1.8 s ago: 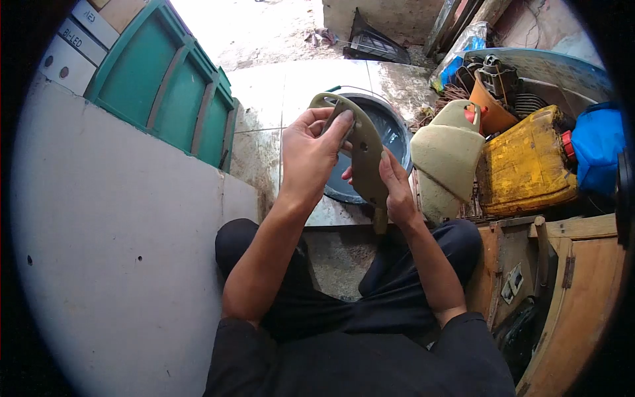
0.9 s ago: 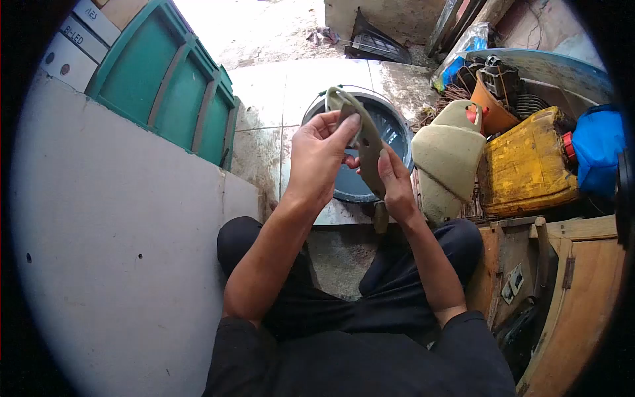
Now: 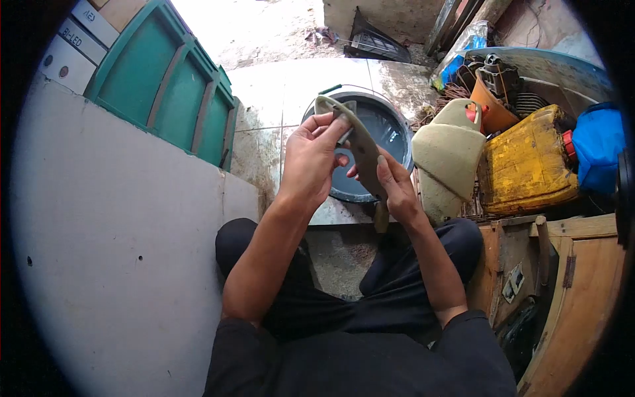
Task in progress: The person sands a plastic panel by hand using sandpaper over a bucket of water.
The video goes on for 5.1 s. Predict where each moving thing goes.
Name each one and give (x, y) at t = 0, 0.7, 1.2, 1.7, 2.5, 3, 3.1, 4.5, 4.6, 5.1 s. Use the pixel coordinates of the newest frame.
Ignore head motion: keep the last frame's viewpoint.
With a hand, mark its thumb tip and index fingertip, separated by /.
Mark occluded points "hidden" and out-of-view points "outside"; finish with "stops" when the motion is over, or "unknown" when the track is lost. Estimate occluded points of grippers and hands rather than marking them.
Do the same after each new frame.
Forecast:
olive U-shaped plastic panel: (363, 149) (375, 140) (378, 135) (398, 131) (389, 143) (392, 143) (387, 142) (391, 144) (385, 149) (381, 148)
small folded piece of sandpaper: (342, 127) (346, 128) (332, 100) (364, 87) (356, 117) (362, 118) (363, 114) (364, 121) stops
left hand: (349, 118)/(344, 118) (350, 122)/(345, 121) (328, 100)/(324, 91) (362, 89)/(358, 79) (344, 125)/(351, 116) (346, 130)/(355, 114) (349, 130)/(358, 112) (351, 134)/(360, 117) stops
right hand: (377, 159)/(358, 141) (399, 148)/(370, 135) (415, 144)/(381, 141) (426, 123)/(402, 116) (404, 131)/(392, 133) (406, 133)/(397, 133) (402, 134)/(392, 133) (403, 133)/(393, 129) (395, 138)/(387, 133) (394, 136)/(386, 133)

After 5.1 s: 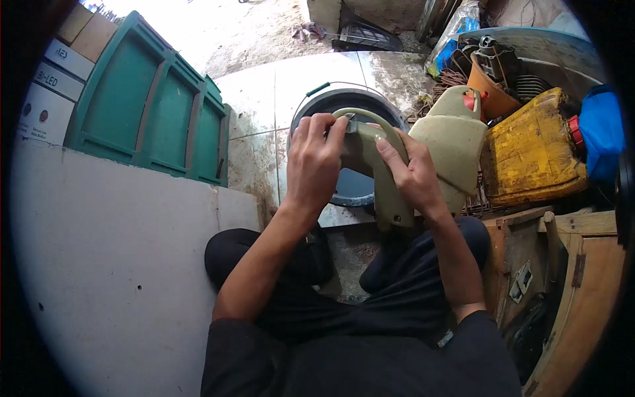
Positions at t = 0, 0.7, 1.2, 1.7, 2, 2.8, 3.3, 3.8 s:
left hand: (337, 141)/(343, 118) (335, 140)/(345, 121) (336, 145)/(341, 122) (333, 145)/(341, 120) (328, 139)/(341, 116) (339, 134)/(353, 118) (331, 134)/(342, 118) (328, 130)/(343, 118)
right hand: (382, 141)/(374, 136) (389, 138)/(378, 134) (385, 141)/(375, 134) (395, 133)/(382, 126) (396, 134)/(383, 128) (387, 139)/(376, 130) (390, 136)/(377, 128) (397, 133)/(382, 126)

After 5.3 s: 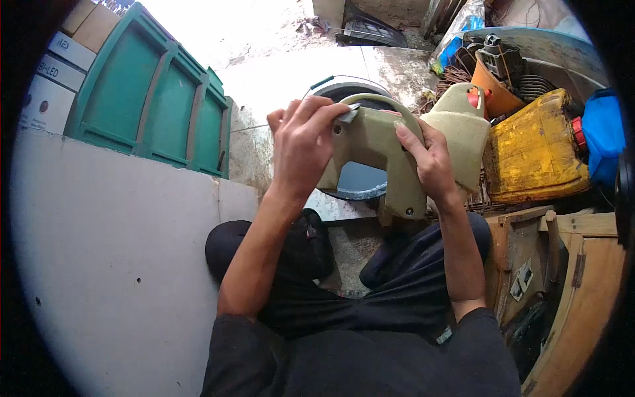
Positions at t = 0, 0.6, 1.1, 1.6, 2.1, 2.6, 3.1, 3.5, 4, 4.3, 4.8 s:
olive U-shaped plastic panel: (380, 143) (380, 142) (376, 148) (371, 147) (373, 149) (386, 136) (383, 141) (379, 145) (368, 144) (354, 145) (345, 151)
small folded piece of sandpaper: (348, 114) (337, 115) (354, 115) (354, 119) (353, 118) (328, 102) (350, 114) (357, 115) (344, 109) (330, 106) (353, 138)
left hand: (332, 122)/(346, 111) (321, 124)/(332, 110) (335, 132)/(346, 114) (333, 134)/(344, 117) (336, 134)/(346, 115) (315, 115)/(322, 106) (330, 125)/(343, 112) (338, 129)/(348, 113) (329, 122)/(340, 106) (324, 114)/(326, 102) (357, 131)/(355, 130)
right hand: (400, 127)/(385, 120) (399, 127)/(386, 120) (387, 135)/(379, 126) (384, 138)/(375, 129) (388, 137)/(378, 129) (407, 125)/(394, 119) (399, 128)/(386, 121) (397, 128)/(384, 124) (379, 142)/(371, 125) (361, 148)/(356, 115) (351, 165)/(364, 106)

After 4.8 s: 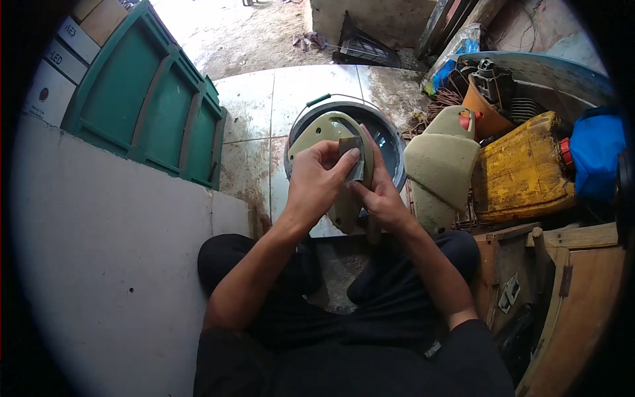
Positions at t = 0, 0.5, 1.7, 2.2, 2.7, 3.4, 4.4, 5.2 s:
olive U-shaped plastic panel: (343, 171) (344, 163) (344, 146) (348, 145) (351, 144) (352, 145) (350, 168) (348, 167)
small folded piece of sandpaper: (352, 159) (354, 163) (360, 170) (362, 172) (365, 175) (368, 179) (349, 158) (350, 156)
left hand: (357, 152)/(354, 151) (359, 157)/(356, 157) (361, 159)/(360, 159) (365, 163)/(364, 164) (366, 167)/(365, 167) (369, 170)/(366, 171) (351, 154)/(354, 156) (352, 150)/(351, 150)
right hand: (348, 185)/(364, 128) (350, 184)/(356, 141) (354, 185)/(358, 141) (353, 184)/(359, 142) (353, 185)/(359, 141) (353, 185)/(362, 136) (352, 182)/(356, 142) (349, 183)/(353, 144)

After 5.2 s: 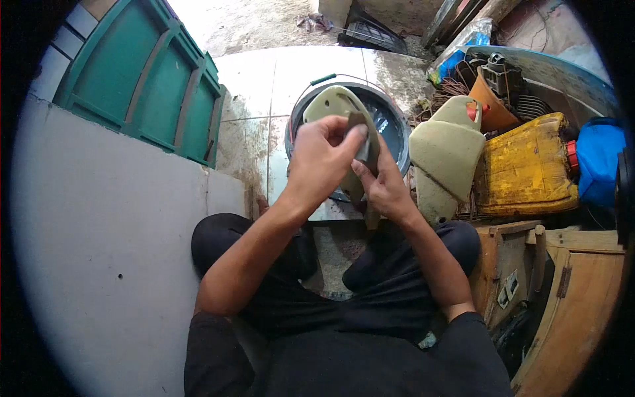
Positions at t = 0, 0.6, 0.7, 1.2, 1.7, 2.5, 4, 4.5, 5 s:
olive U-shaped plastic panel: (355, 147) (355, 124) (354, 141) (352, 137) (352, 135) (357, 123) (366, 140) stops
small folded piece of sandpaper: (359, 135) (367, 145) (358, 136) (360, 135) (359, 135) (366, 141) (352, 118) (342, 101) (337, 101)
left hand: (362, 129)/(360, 129) (368, 138)/(367, 141) (365, 129)/(364, 130) (366, 129)/(364, 130) (365, 130)/(364, 130) (372, 136)/(369, 140) (360, 118)/(357, 116) (348, 111)/(343, 104) (339, 107)/(337, 97)
right hand: (356, 164)/(361, 123) (362, 161)/(366, 122) (363, 166)/(362, 121) (358, 162)/(364, 122) (363, 164)/(365, 121) (361, 168)/(370, 121) (364, 160)/(369, 121) (366, 159)/(367, 122) (372, 158)/(371, 120)

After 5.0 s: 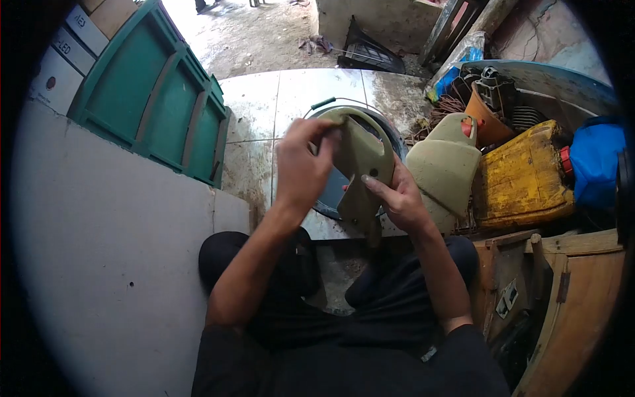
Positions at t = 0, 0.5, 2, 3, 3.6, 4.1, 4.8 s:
olive U-shaped plastic panel: (361, 164) (364, 165) (365, 160) (356, 166) (357, 170) (376, 142) (387, 153)
small folded piece of sandpaper: (333, 127) (362, 138) (353, 135) (325, 122) (337, 125) (310, 128) (342, 132)
left hand: (335, 134)/(333, 124) (339, 154)/(354, 134) (330, 153)/(346, 125) (327, 128)/(324, 116) (338, 133)/(338, 122) (318, 129)/(322, 129) (336, 133)/(345, 126)
right hand: (366, 180)/(366, 143) (368, 179)/(368, 141) (368, 179)/(364, 153) (366, 170)/(359, 155) (369, 169)/(363, 154) (421, 164)/(382, 142) (380, 165)/(374, 172)

